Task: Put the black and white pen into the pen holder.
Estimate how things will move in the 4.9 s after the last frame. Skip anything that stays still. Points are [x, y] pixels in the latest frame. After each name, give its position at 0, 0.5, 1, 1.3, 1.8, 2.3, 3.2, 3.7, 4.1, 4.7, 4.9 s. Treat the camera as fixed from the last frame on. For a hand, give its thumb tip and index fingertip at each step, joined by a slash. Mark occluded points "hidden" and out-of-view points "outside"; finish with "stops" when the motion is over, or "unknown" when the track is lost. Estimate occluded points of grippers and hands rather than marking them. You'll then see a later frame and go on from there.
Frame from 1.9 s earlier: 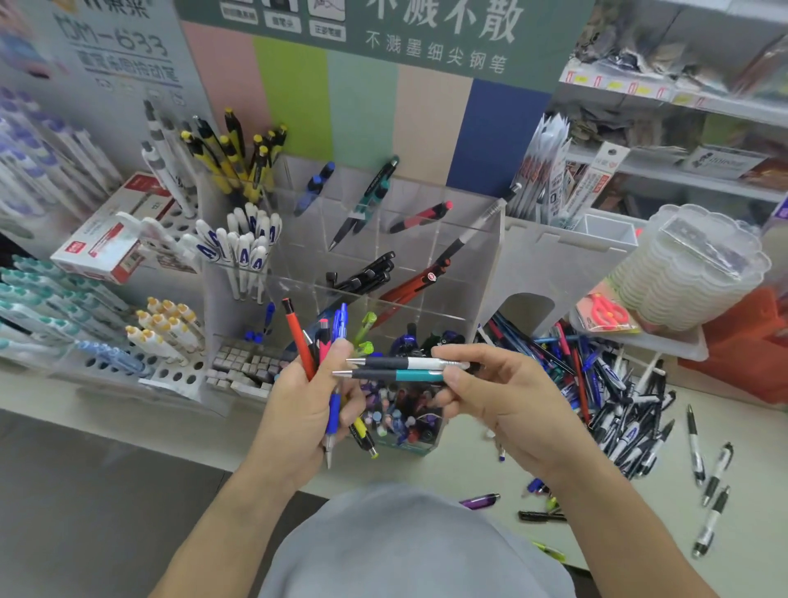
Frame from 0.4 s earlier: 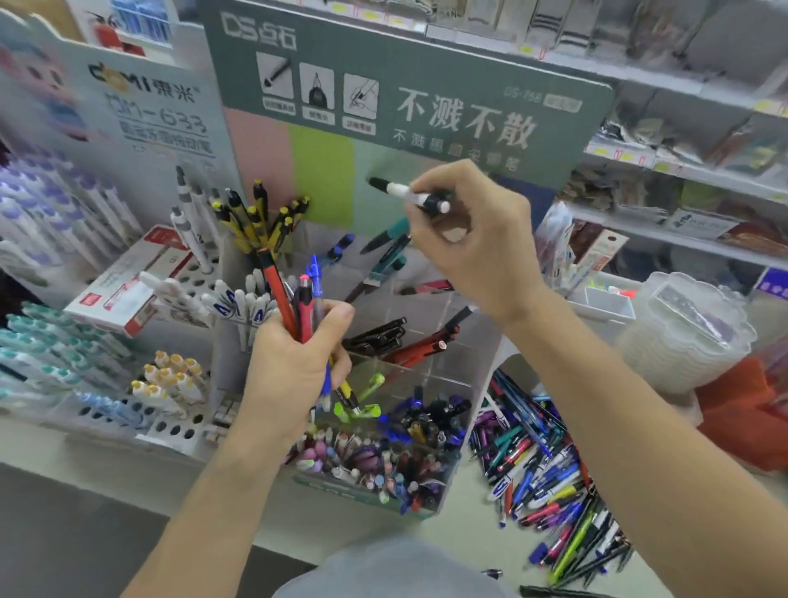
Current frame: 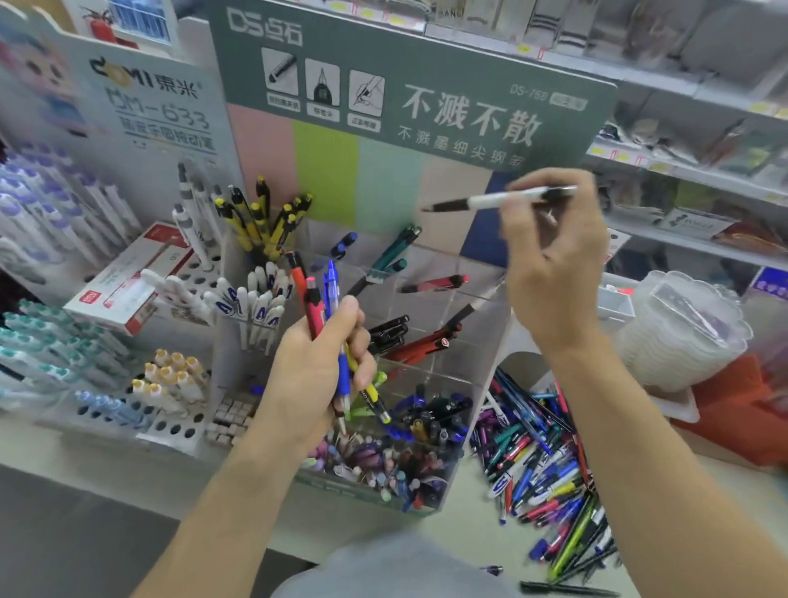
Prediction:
black and white pen: [499, 200] [475, 301] [490, 281] stops
yellow and black pen: [364, 385] [439, 433] [439, 493] [438, 518] [442, 508] [444, 492] [435, 431] [385, 254] [275, 217] hidden hidden
pink and black pen: [316, 323] [397, 400] [417, 460] [410, 485] [413, 500] [411, 505] [401, 409] [291, 311] [253, 278] [520, 326] [473, 355]
blue and clear pen: [337, 335] [430, 404] [443, 407] [433, 424] [440, 528] [415, 482] [372, 402] [257, 315] [221, 283] [388, 362] [394, 381]
red and black pen: [302, 286] [401, 371] [425, 448] [423, 479] [422, 494] [418, 531] [356, 407] [239, 327] [201, 297] [371, 362] [379, 375]
left hand: [353, 301]/[362, 326] [437, 369]/[451, 384] [484, 440]/[476, 436] [463, 486]/[463, 473] [471, 486]/[467, 486] [435, 439]/[456, 499] [401, 426]/[411, 446] [288, 316]/[316, 311] [258, 283]/[278, 293] [392, 373]/[410, 367] [398, 383]/[421, 379]
right hand: [516, 191]/[520, 183] [508, 266]/[512, 235] [434, 414]/[431, 368] [419, 446]/[411, 389] [452, 443]/[461, 433] [420, 437]/[433, 446] [457, 428]/[459, 416] [381, 265]/[392, 225] [283, 184]/[295, 164] [523, 319]/[551, 304] [474, 341]/[482, 331]

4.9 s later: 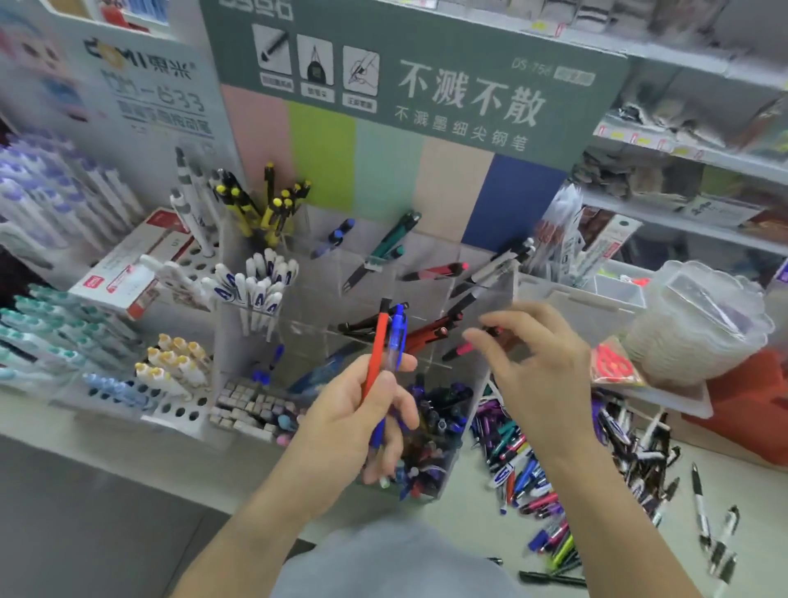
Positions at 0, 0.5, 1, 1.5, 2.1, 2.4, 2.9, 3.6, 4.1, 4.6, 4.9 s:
pink and black pen: [472, 345] [466, 360] [440, 261] [444, 254] stops
blue and clear pen: [389, 370] [397, 391] [383, 378] [396, 375] [430, 301] [376, 306] [312, 347] [259, 345] [258, 348] stops
red and black pen: [374, 364] [378, 382] [368, 375] [380, 381] [293, 360] [240, 338] [237, 331] [207, 333] [342, 300] [428, 335] [414, 331]
left hand: [392, 373]/[417, 369] [389, 397]/[418, 406] [384, 390]/[409, 379] [393, 415]/[414, 398] [291, 390]/[299, 372] [250, 355]/[244, 335] [243, 337]/[244, 327] [196, 333]/[187, 310] [322, 334]/[322, 299] [408, 330]/[400, 284] [399, 314]/[409, 308]
right hand: [473, 331]/[482, 321] [466, 352]/[475, 343] [450, 262]/[458, 238] [422, 289]/[423, 271] [451, 318]/[455, 312] [395, 308]/[405, 304] [332, 349]/[338, 333] [259, 344]/[249, 323] [317, 313]/[323, 289] [441, 327]/[449, 312] [435, 330]/[442, 302]

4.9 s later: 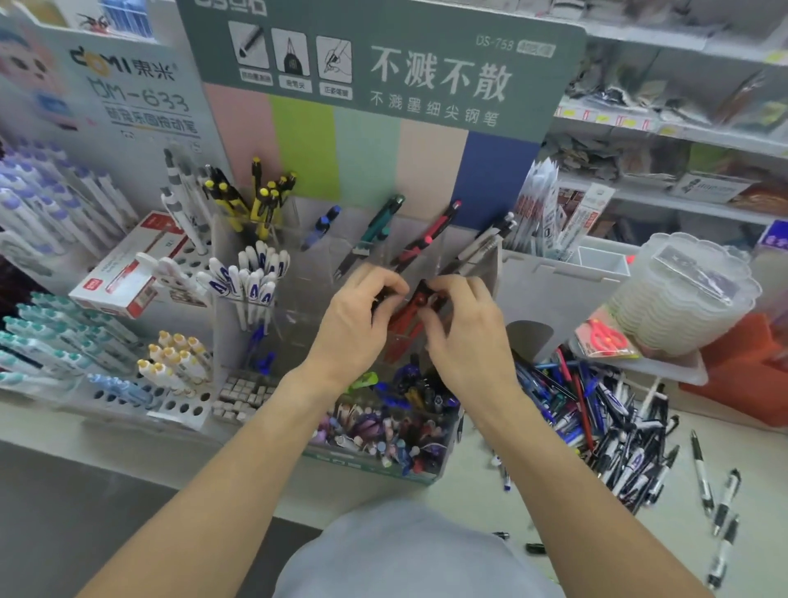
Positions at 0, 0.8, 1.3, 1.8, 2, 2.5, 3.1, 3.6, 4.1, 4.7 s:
purple pen: [500, 535] [500, 535] [503, 528] [516, 542] [517, 535] hidden hidden hidden hidden hidden
lime green pen: [556, 573] [556, 573] [556, 573] [556, 555] [563, 543] [634, 454] [633, 442] [664, 451] [676, 463] [696, 484]
slim black pen: [537, 547] [537, 547] [574, 534] [580, 538] [585, 532] [595, 548] [591, 537] hidden hidden hidden
bunch of assorted pens: hidden hidden hidden hidden hidden hidden [608, 472] [611, 471] [605, 466] [653, 415]
left hand: [389, 295]/[398, 289] [539, 488]/[527, 477] [504, 525]/[490, 524] [518, 554]/[507, 534] [513, 537]/[502, 531] [589, 451]/[569, 470] [578, 452]/[576, 454] [634, 475]/[613, 486] [630, 481]/[586, 476] [662, 421]/[676, 428]
right hand: [425, 308]/[430, 281] [597, 543]/[655, 502] [589, 534]/[618, 498] [600, 537]/[623, 519] [610, 529]/[637, 512] [624, 519]/[632, 517] [685, 484]/[689, 495] [615, 488]/[615, 497] [600, 495]/[611, 511] [694, 428]/[668, 399]

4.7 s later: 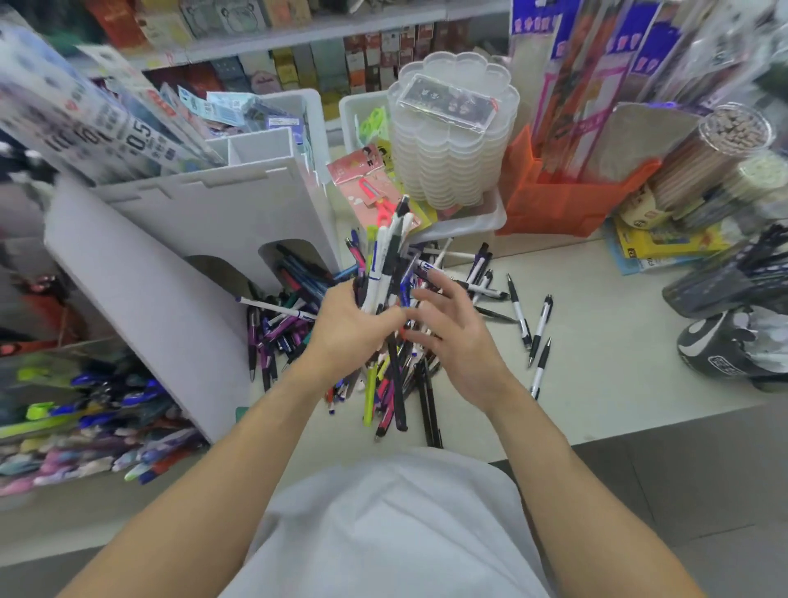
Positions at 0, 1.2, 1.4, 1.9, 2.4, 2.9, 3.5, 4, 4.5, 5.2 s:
lime green pen: [371, 392] [376, 447] [383, 481] hidden hidden hidden hidden hidden hidden hidden
bunch of assorted pens: [384, 308] [423, 374] [431, 418] [384, 403] [344, 424] [285, 442] [266, 445] [170, 475] outside outside
pair of white pens with blue trim: [384, 265] [434, 354] [438, 405] [388, 398] [354, 405] [317, 410] [304, 417] [324, 377] outside outside
left hand: [403, 307]/[398, 316] [443, 396]/[434, 387] [455, 453]/[439, 444] [417, 424]/[418, 414] [376, 447]/[373, 428] [322, 460]/[324, 434] [297, 474]/[295, 449] [212, 493]/[231, 475] outside outside
right hand: [416, 309]/[423, 274] [427, 334]/[445, 305] [442, 351]/[435, 355] [381, 346]/[389, 309] [357, 389]/[370, 325] [291, 384]/[296, 366] [289, 382]/[294, 375] [305, 334]/[315, 316] outside outside

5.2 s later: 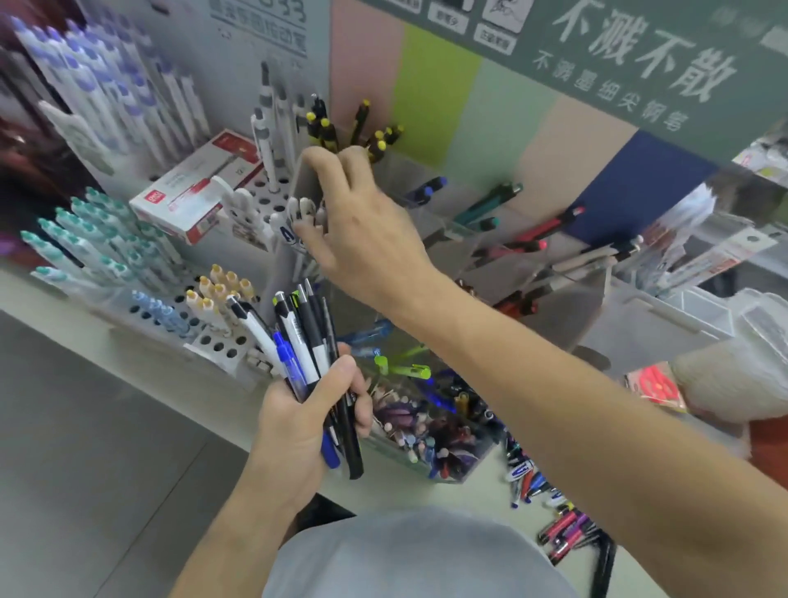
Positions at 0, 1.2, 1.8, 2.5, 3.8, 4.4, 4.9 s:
lime green pen: hidden hidden [449, 395] [449, 447] hidden hidden [453, 408]
bunch of assorted pens: [314, 370] [331, 377] [428, 443] [435, 476] [468, 495] [473, 503] [435, 446]
pair of white pens with blue trim: [305, 234] [316, 241] [328, 230] stops
bunch of black and white pens: hidden hidden [479, 412] [514, 530] [541, 416] [583, 427] [625, 435]
left hand: [353, 360]/[362, 372] [374, 371]/[379, 386] [478, 464]/[472, 458] [482, 484]/[497, 483] [516, 512]/[490, 503] [507, 537]/[500, 525] [503, 474]/[467, 464]
right hand: [304, 218]/[315, 172] [329, 234]/[322, 186] [517, 340]/[528, 335] [507, 504]/[463, 480] [507, 441]/[508, 425] [539, 443]/[530, 442] [645, 435]/[619, 432]

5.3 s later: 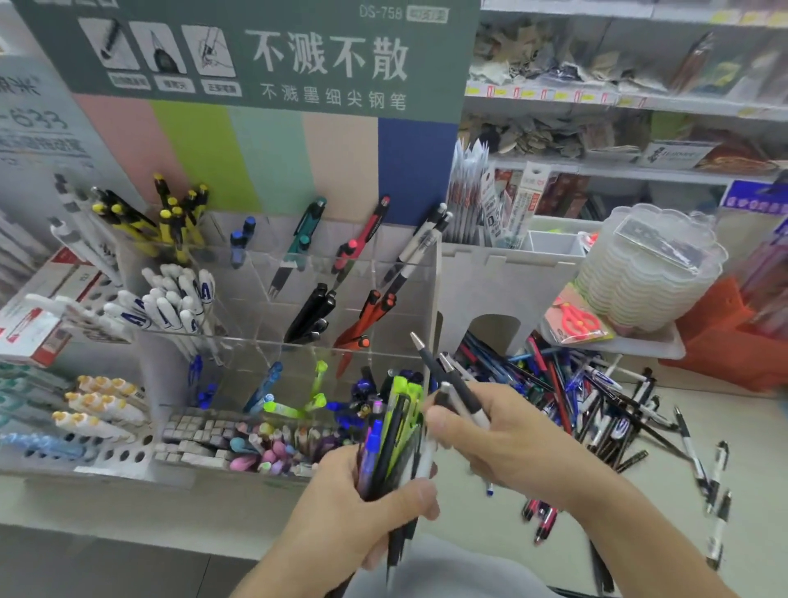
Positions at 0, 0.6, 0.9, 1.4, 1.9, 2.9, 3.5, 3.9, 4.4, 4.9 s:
purple pen: [369, 438] [354, 421] [379, 454] [384, 436] [412, 452] [412, 440] [330, 380] [332, 384] [351, 406] [370, 428]
lime green pen: [404, 419] [388, 402] [419, 425] [420, 412] [441, 427] [452, 421] [361, 357] [359, 363] [388, 372] [397, 436]
bunch of assorted pens: [388, 475] [373, 445] [399, 463] [404, 450] [432, 458] [430, 452] [351, 403] [351, 412] [381, 433] [362, 492]
bunch of black and white pens: [449, 388] [463, 496] [477, 468] [479, 417] [477, 448] [487, 425] [530, 212] [421, 247] [408, 255] [408, 255]
left hand: [450, 481]/[426, 480] [417, 445]/[407, 437] [439, 471]/[433, 452] [437, 458]/[439, 446] [491, 487]/[485, 462] [485, 475]/[477, 451] [397, 382]/[401, 434] [395, 392]/[397, 445] [417, 409]/[425, 422] [397, 485]/[426, 482]
right hand: [427, 407]/[445, 439] [477, 478]/[460, 501] [478, 491]/[475, 464] [471, 419]/[461, 402] [453, 386]/[466, 367] [461, 398]/[483, 371] [535, 178]/[545, 185] [421, 201]/[451, 168] [429, 230]/[450, 199] [394, 414]/[392, 395]

